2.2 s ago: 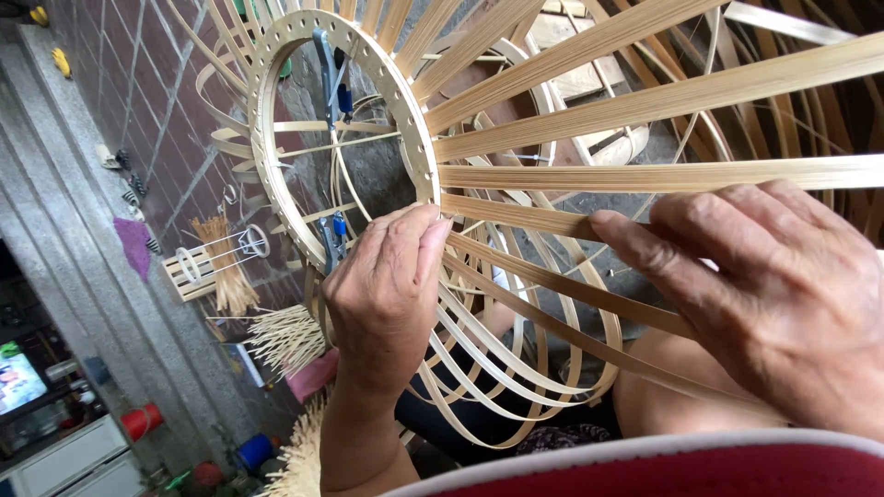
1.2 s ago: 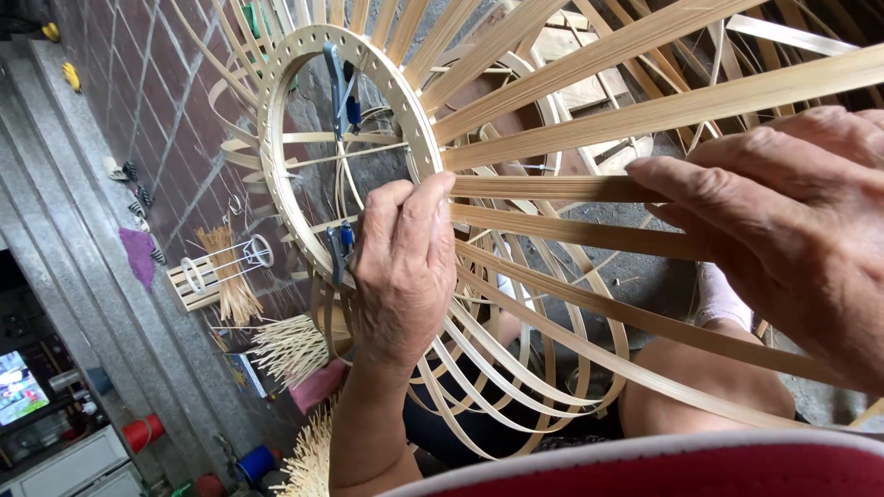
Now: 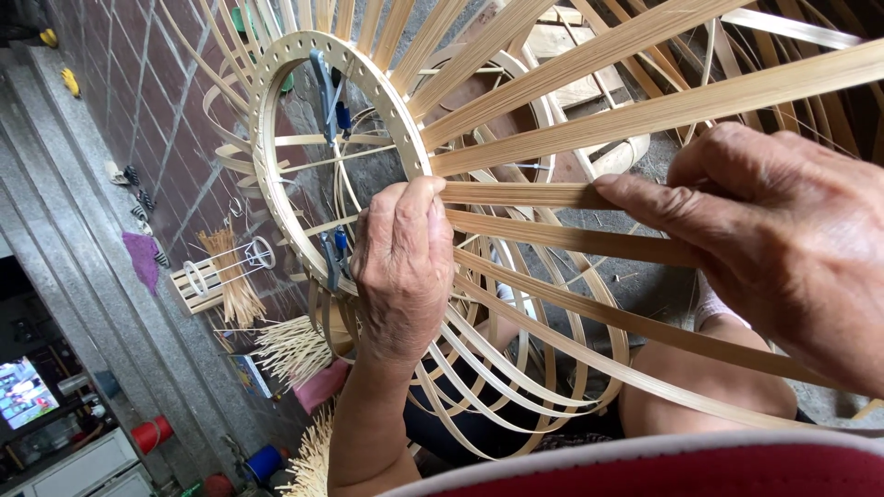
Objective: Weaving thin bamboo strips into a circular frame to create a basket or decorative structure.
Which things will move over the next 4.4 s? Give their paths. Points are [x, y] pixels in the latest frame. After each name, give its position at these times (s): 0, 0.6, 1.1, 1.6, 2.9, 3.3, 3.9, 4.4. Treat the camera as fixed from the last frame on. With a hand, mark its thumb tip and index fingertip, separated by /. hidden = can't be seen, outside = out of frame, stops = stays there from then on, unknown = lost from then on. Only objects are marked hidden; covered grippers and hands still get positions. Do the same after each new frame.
round bamboo basket frame with radiating strips: [443, 186] [446, 189] [444, 191] [424, 176] [436, 159] stops
left hand: [439, 200]/[435, 177] [438, 200]/[435, 180] [433, 199]/[430, 183] [392, 242]/[370, 222] [431, 230]/[410, 218] stops
right hand: [670, 225]/[618, 190] [665, 228]/[607, 187] [662, 234]/[610, 181] [672, 328]/[649, 272] [694, 297]/[649, 268] [694, 302]/[642, 269] [688, 295]/[644, 259] [677, 301]/[649, 255]

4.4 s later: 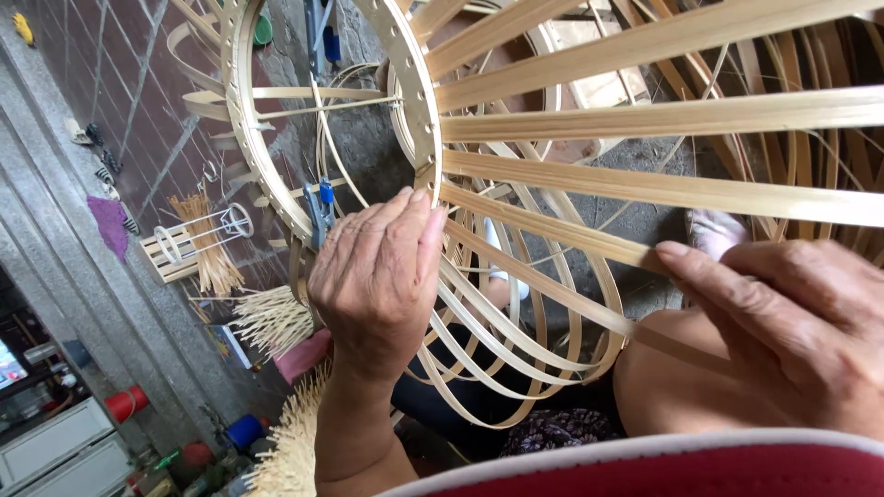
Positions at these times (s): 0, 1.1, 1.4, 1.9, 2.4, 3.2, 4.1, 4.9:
round bamboo basket frame with radiating strips: [449, 131] [444, 134] [445, 137] [444, 140] [438, 142] [428, 113] stops
left hand: [441, 204]/[422, 193] [439, 205]/[421, 196] [439, 208]/[418, 199] [436, 212]/[417, 202] [431, 213]/[412, 204] [417, 227]/[393, 204] [411, 214]/[392, 207] [413, 212]/[398, 217]
right hand: [695, 291]/[673, 241] [681, 295]/[667, 240] [681, 288]/[663, 238] [682, 285]/[667, 239] [685, 285]/[667, 239] [649, 337]/[636, 283] [656, 323]/[625, 271] [651, 324]/[631, 275]

